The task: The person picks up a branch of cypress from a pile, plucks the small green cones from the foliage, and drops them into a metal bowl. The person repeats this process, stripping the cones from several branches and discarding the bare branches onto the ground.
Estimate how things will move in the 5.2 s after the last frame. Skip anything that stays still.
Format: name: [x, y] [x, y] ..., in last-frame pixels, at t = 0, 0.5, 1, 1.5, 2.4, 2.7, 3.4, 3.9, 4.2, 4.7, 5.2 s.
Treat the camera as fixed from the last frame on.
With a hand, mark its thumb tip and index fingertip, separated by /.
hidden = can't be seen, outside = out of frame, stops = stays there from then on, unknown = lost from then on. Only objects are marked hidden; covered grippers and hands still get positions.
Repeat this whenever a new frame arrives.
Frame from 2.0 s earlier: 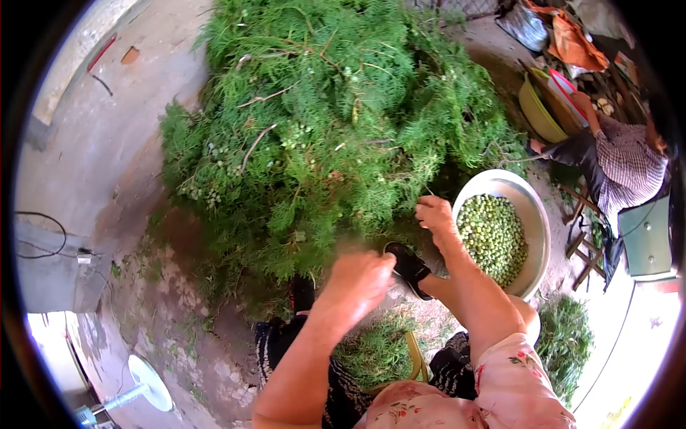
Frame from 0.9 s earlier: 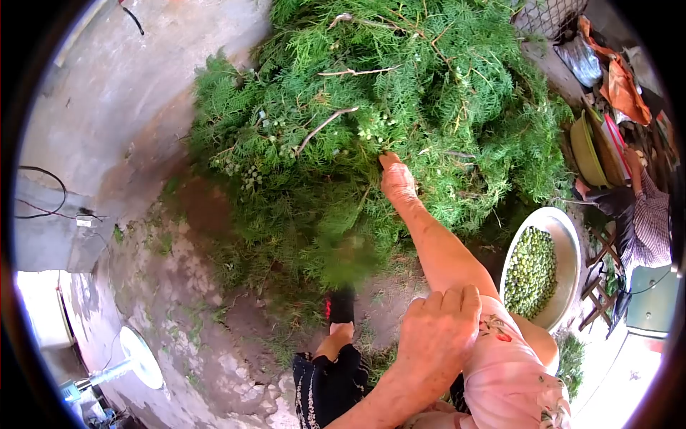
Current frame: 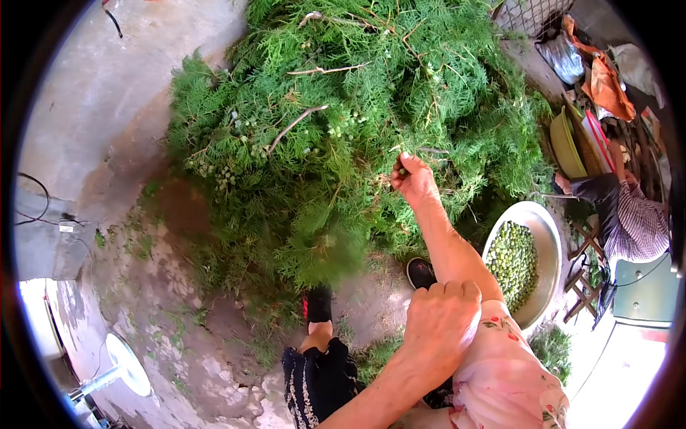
handful of green cones: [401, 172] [376, 180] [401, 182] [391, 185] [376, 192] [394, 195] hidden hidden hidden hidden [420, 191]
left hand: [462, 313]/[465, 292] [460, 305]/[461, 296] [463, 311]/[466, 298] [463, 310]/[465, 302] [466, 310]/[467, 304] [468, 311]/[469, 307] [467, 311]/[467, 300] [469, 312]/[471, 302] [469, 312]/[470, 305] [468, 314]/[468, 305] [469, 321]/[473, 310]
right hand: [400, 160]/[395, 156] [373, 182]/[378, 175] [400, 173]/[397, 165] [387, 188]/[389, 178] [377, 196]/[377, 183] [390, 181]/[388, 179] [408, 168]/[410, 163] [392, 185]/[390, 180] [392, 199]/[393, 189] [389, 200]/[387, 192] [421, 175]/[414, 172]

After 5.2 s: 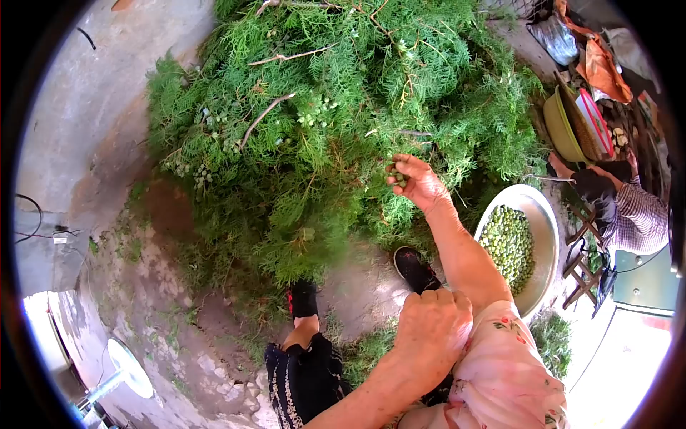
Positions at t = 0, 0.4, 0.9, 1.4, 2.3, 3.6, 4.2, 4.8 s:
cypress branch with thick curved stem: [263, 115] [263, 115] [263, 115] [263, 115] [263, 115] [263, 115] [258, 139] [350, 173]
handful of green cones: [398, 177] [385, 187] [371, 198] [386, 198] [419, 198] hidden hidden hidden
left hand: [449, 323]/[453, 311] [448, 317]/[449, 310] [446, 317]/[447, 311] [444, 317]/[445, 311] [441, 327]/[446, 315] [412, 297]/[411, 274] [377, 279]/[368, 256] [384, 304]/[376, 279]
right hand: [398, 160]/[391, 158] [367, 193]/[368, 192] [364, 185]/[363, 182] [356, 188]/[360, 185] [411, 194]/[403, 189] [330, 138]/[324, 136] [286, 122]/[293, 122] [410, 154]/[414, 154]

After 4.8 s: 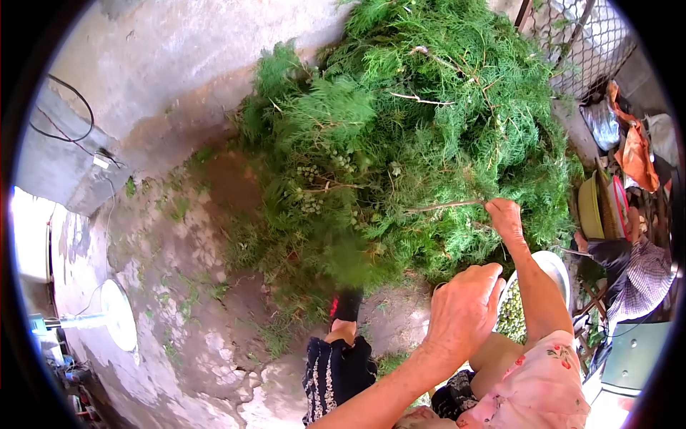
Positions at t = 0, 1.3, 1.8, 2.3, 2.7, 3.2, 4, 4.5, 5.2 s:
cypress branch with thick curved stem: [442, 206] [448, 198] [448, 198] [425, 199] [455, 185] stops
cone-laden cypress branch: [316, 193] [350, 219] [426, 219] [460, 230] stops
flat leafy cypress sprig: hidden hidden hidden hidden hidden [334, 224] [418, 191] [428, 212] [379, 209]
left hand: [499, 281]/[496, 266] [477, 286]/[475, 271] [483, 291]/[480, 275] [480, 286]/[476, 270] [407, 295]/[402, 269] [384, 311]/[382, 285] [477, 310]/[473, 296] [446, 238]/[431, 225] [382, 215]/[384, 216]
right hand: [486, 204]/[488, 205] [407, 217]/[403, 209] [488, 227]/[482, 230] [457, 201]/[446, 194] [308, 193]/[298, 180] [349, 221]/[349, 217] [479, 213]/[480, 209] [446, 278]/[441, 263] [478, 226]/[473, 221]

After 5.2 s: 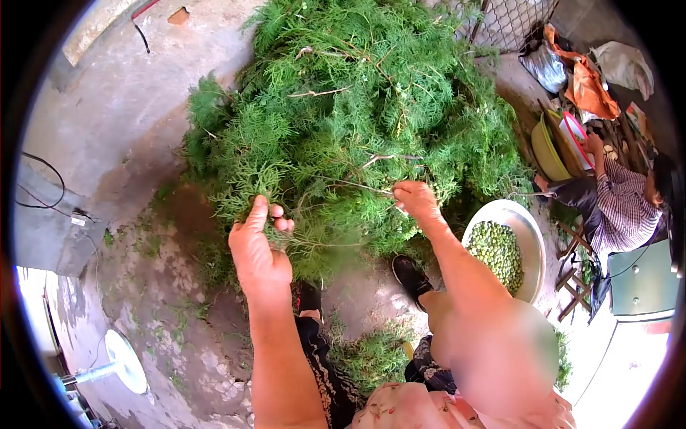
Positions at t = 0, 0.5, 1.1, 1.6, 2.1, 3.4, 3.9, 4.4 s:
flat leafy cypress sprig: [255, 193] [233, 192] [245, 192] [254, 184] [235, 182] [224, 188] [240, 187] [288, 185]
thin bare twig: [359, 186] hidden hidden [310, 147] [281, 202] [222, 209] [246, 210] [270, 199]
bushy cypress sprig: hidden [330, 171] [330, 171] [330, 171] [330, 171] [323, 182] [346, 166] [324, 155]
left hand: [257, 197]/[263, 198] [238, 197]/[240, 203] [253, 198]/[253, 199] [278, 190]/[270, 189] [237, 194]/[236, 199] [230, 193]/[230, 199] [255, 191]/[257, 195] [320, 191]/[321, 176]
right hand: [395, 190]/[392, 186] [359, 202]/[360, 188] [376, 200]/[371, 186] [335, 175]/[329, 169] [366, 182]/[362, 177] [340, 205]/[346, 191] [374, 180]/[383, 162] [352, 228]/[348, 198]

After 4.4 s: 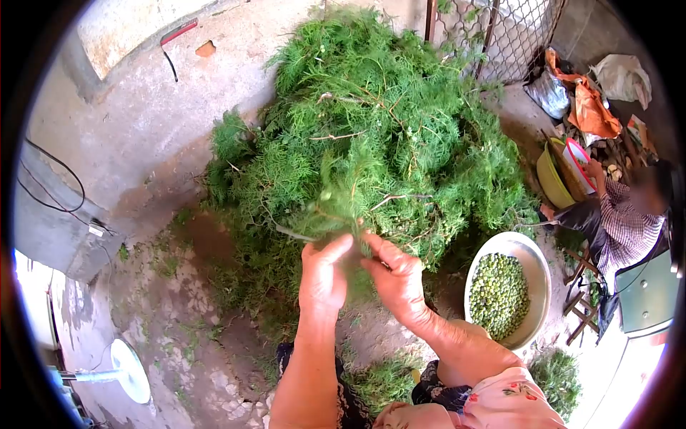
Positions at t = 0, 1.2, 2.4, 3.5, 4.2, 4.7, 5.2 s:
flat leafy cypress sprig: [316, 223] [374, 236] [393, 246] [373, 239] [381, 261] [362, 235] [360, 264]
bushy cypress sprig: [345, 198] [387, 220] [414, 242] [417, 219] [368, 193] [366, 216] [357, 243]
left hand: [343, 229]/[343, 217] [406, 249]/[396, 237] [416, 255]/[408, 249] [405, 252]/[387, 237] [367, 236]/[375, 221] [364, 232]/[367, 228] [292, 230]/[287, 224]
right hand: [368, 261]/[366, 236] [410, 230]/[415, 222] [471, 204]/[462, 207] [440, 223]/[436, 218] [486, 230]/[485, 215] [392, 293]/[398, 288] [434, 276]/[438, 271]

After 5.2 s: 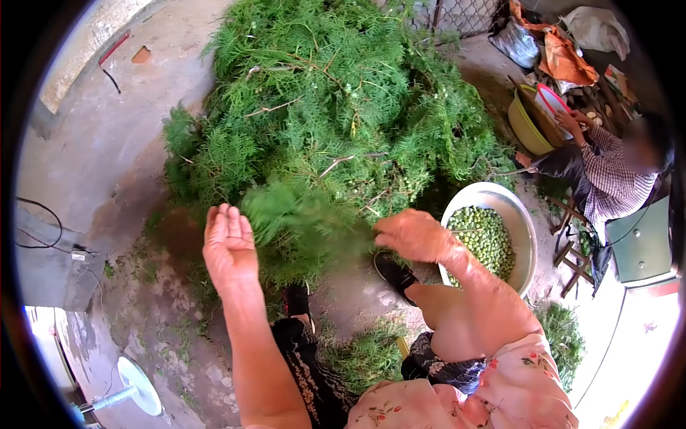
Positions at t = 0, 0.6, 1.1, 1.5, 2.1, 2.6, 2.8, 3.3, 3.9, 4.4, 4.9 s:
cypress sprig with pale cones: hidden hidden [310, 223] [311, 209] [273, 157] [251, 133] [272, 143] [288, 161] [336, 159] [352, 165] [351, 164]
forked bare twig: hidden hidden hidden hidden [268, 194] [236, 82] [236, 82] hidden hidden hidden hidden
left hand: [219, 213]/[215, 207] [210, 217]/[210, 213] [206, 217]/[209, 212] [206, 213]/[209, 207] [240, 209]/[240, 203] [280, 199]/[269, 185] [281, 199]/[275, 188] [304, 199]/[293, 193] [335, 210]/[326, 195] [340, 218]/[334, 207] [334, 216]/[330, 204]
right hand: [380, 239]/[385, 233] [550, 340]/[557, 343] [396, 222]/[398, 220] [349, 214]/[355, 213] [359, 165]/[365, 168] [339, 181]/[338, 185] [341, 196]/[342, 197] [309, 242]/[317, 241] [339, 197]/[343, 193] [359, 193]/[354, 185] [363, 189]/[357, 185]

